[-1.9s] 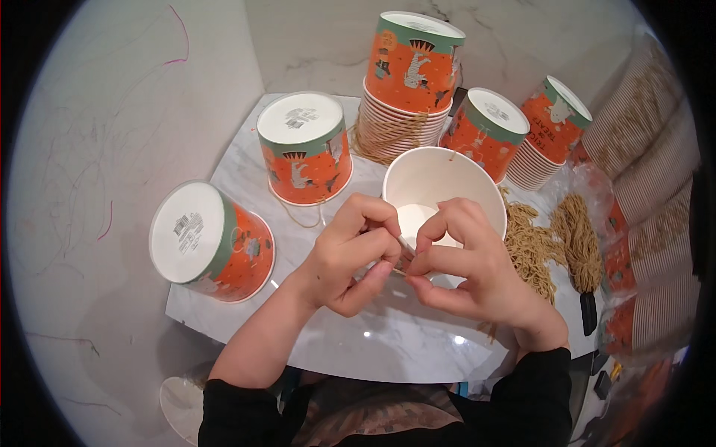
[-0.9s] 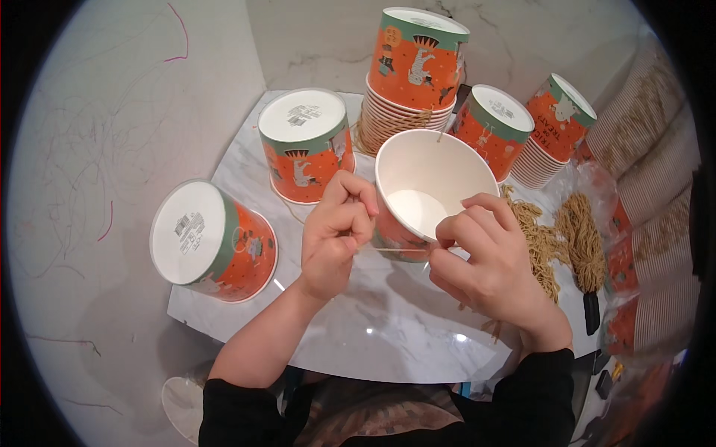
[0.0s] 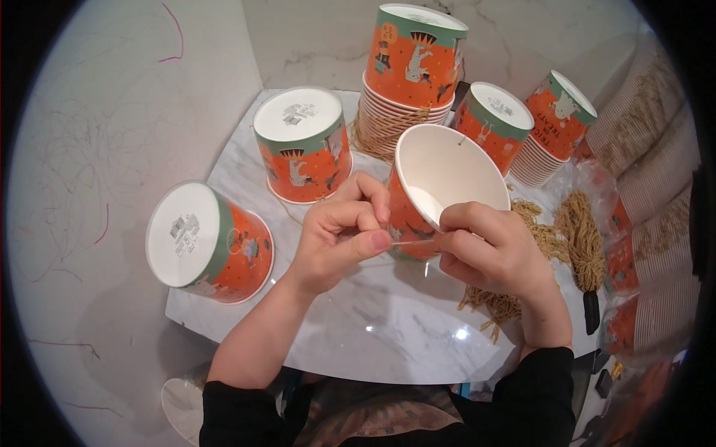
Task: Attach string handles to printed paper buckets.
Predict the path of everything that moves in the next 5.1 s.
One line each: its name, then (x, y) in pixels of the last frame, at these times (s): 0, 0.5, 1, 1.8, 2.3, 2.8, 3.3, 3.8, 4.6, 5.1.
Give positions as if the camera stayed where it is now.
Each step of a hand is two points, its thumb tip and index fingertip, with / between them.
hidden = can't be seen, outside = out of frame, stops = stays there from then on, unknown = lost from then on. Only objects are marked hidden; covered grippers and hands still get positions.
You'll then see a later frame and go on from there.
orange printed paper bucket: (442, 190) (437, 196) (437, 195) (441, 199) (450, 159) (447, 169) (454, 191) outside (416, 31) (417, 48)
tan string handle: (412, 242) (417, 246) (423, 258) (403, 262) hidden hidden hidden hidden hidden hidden
left hand: (386, 245)/(365, 254) (393, 266)/(363, 266) (398, 268)/(355, 267) (375, 254)/(360, 237) (387, 226)/(379, 201) (328, 184)/(354, 165) (342, 191)/(382, 176) (344, 85)/(334, 58) (360, 60)/(351, 64) (365, 65)/(363, 72)
right hand: (449, 254)/(444, 245) (443, 246)/(445, 224) (465, 254)/(459, 225) (487, 419)/(477, 445) (540, 240)/(555, 219) (514, 247)/(554, 128) (491, 283)/(515, 114) (476, 31)/outside (394, 27)/(470, 5) (403, 55)/(472, 29)

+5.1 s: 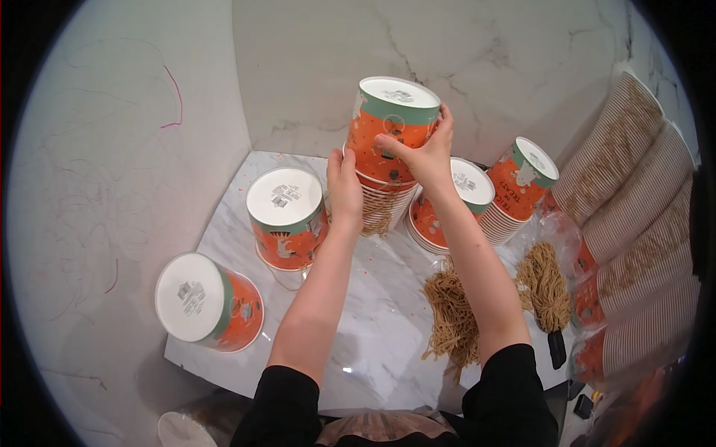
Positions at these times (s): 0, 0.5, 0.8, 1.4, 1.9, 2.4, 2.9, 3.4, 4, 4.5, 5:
orange printed paper bucket: (390, 130) (390, 133) (390, 134) (391, 134) (386, 135) (388, 137) (388, 135) (387, 155) stops
orange printed paper bucket: (288, 218) (288, 218) (288, 218) (288, 218) (288, 218) (288, 218) (292, 220) (316, 190) (330, 67) (395, 71) (389, 120)
left hand: (343, 147)/(341, 147) (348, 148)/(342, 149) (356, 151)/(339, 150) (356, 152)/(339, 152) (355, 153)/(350, 149) (229, 124)/(236, 98) (310, 234)/(282, 199) (315, 212)/(272, 164) (276, 138)/(292, 130) (325, 130)/(311, 113) (352, 165)/(333, 135)
right hand: (377, 140)/(442, 105) (373, 149)/(441, 115) (372, 152)/(440, 120) (373, 153)/(439, 122) (372, 156)/(438, 124) (373, 154)/(439, 123) (372, 154)/(438, 121) (342, 225)/(378, 132) (361, 105)/(375, 21) (406, 83)/(435, 47) (398, 135)/(429, 98)

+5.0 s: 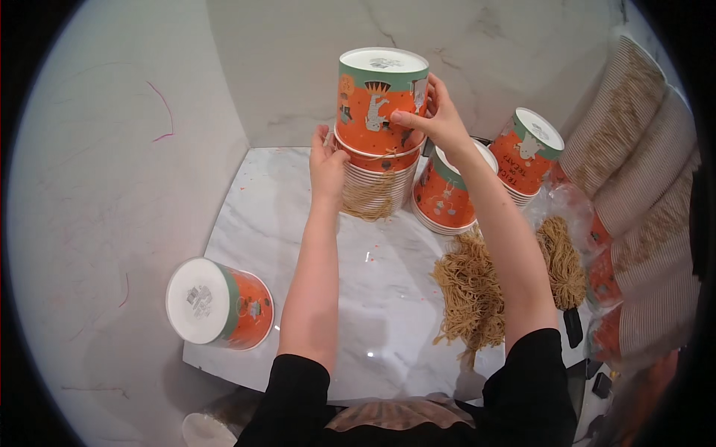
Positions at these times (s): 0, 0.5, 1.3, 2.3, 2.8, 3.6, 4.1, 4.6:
orange printed paper bucket: (381, 103) (381, 114) stops
orange printed paper bucket: (451, 188) (451, 188) (451, 188) (477, 192) (509, 174) (609, 142) (528, 223) (456, 250)
short stack of orange paper buckets: (445, 220) (445, 220) (445, 220) (445, 220) (469, 208) (474, 182) (445, 170) (461, 192)
left hand: (349, 153)/(328, 125) (333, 140)/(325, 128) (340, 147)/(337, 130) (439, 223)/(409, 178) (469, 225)/(450, 194) (456, 220)/(450, 205) (441, 211)/(435, 212) (399, 280)/(405, 249)
right hand: (391, 117)/(422, 76) (391, 132)/(420, 88) (389, 136)/(419, 93) (487, 184)/(493, 172) (540, 179)/(545, 169) (633, 195)/(634, 188) (582, 199)/(578, 193) (489, 228)/(497, 226)

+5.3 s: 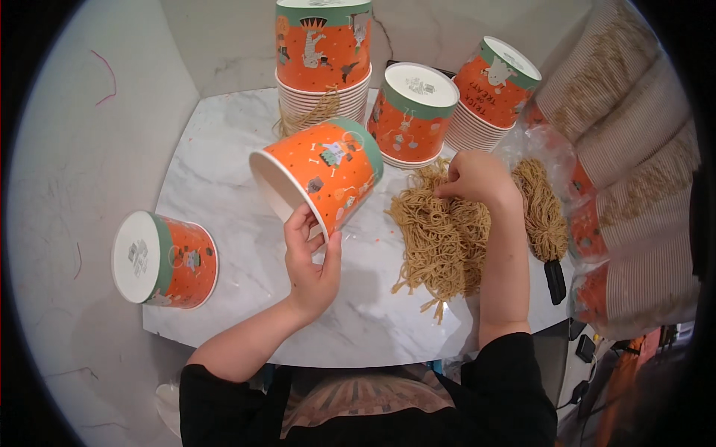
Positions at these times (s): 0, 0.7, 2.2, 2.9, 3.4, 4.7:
orange printed paper bucket: (319, 175) (317, 181) (338, 193) (338, 193) (338, 193) (320, 180)
tan string handle: (439, 198) (468, 160) (373, 226) (411, 233) (351, 260) (354, 223)
left hand: (337, 235)/(309, 203) (343, 241)/(298, 198) (338, 241)/(336, 238) (355, 260)/(354, 258) (347, 259)/(343, 260) (347, 230)/(328, 192)
right hand: (445, 191)/(461, 186) (483, 133)/(483, 135) (416, 236)/(419, 223) (509, 178)/(512, 159) (354, 280)/(353, 246) (373, 219)/(370, 209)

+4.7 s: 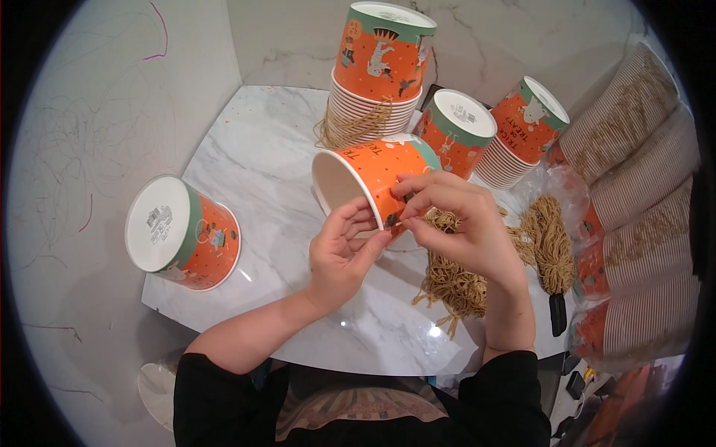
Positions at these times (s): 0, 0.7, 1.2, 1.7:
orange printed paper bucket: (374, 181) (355, 190) (351, 185) (349, 186)
tan string handle: (394, 228) (389, 218) stops
left hand: (384, 235)/(371, 196) (370, 232)/(344, 177) (373, 246)/(340, 180) (375, 247)/(337, 181)
right hand: (415, 226)/(414, 217) (397, 223)/(401, 210) (394, 223)/(399, 211) (397, 222)/(394, 211)

